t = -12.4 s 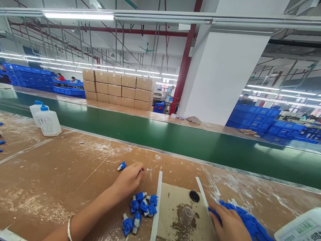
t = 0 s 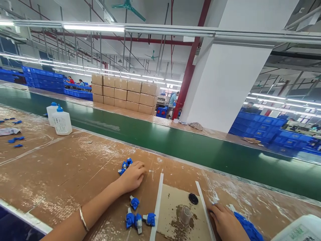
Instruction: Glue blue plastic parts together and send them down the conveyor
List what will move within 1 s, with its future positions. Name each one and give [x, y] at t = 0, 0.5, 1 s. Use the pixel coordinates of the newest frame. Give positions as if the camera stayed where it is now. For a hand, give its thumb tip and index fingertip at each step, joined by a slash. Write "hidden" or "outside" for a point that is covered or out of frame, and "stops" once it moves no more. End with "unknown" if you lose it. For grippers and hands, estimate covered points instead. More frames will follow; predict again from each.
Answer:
blue plastic valve with white stem: [149, 219] [151, 213] [157, 203]
left hand: [142, 176]/[148, 177] [150, 225]/[153, 212] [155, 208]/[160, 205]

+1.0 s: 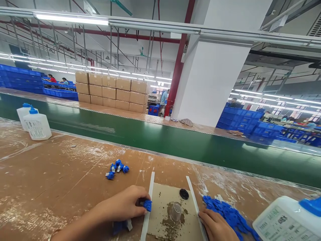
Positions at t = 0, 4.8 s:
blue plastic valve with white stem: [127, 224] [138, 215]
left hand: [144, 212]/[150, 207] [138, 218]/[138, 206]

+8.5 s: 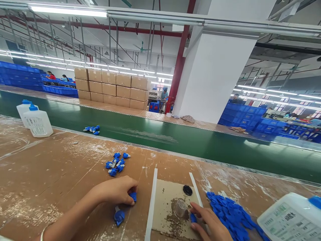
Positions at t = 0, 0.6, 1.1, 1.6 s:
blue plastic valve with white stem: [133, 196] [146, 195] [160, 222] [158, 215]
small blue plastic handle: [193, 218] [187, 215] [187, 211] [186, 207]
left hand: [130, 204]/[133, 197] [146, 200]/[151, 196] [161, 221]/[167, 204] [161, 216]/[165, 201]
right hand: [197, 221]/[189, 204] [192, 216]/[186, 199] unknown

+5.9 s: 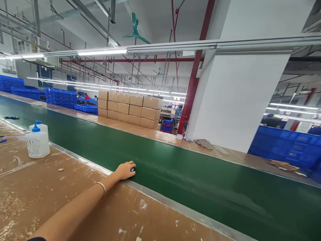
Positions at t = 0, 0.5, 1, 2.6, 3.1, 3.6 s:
bunch of blue and white valves: [132, 170] [101, 186] [81, 240] outside stops
left hand: [136, 172]/[135, 168] [105, 187]/[108, 184] [89, 233]/[98, 222] unknown

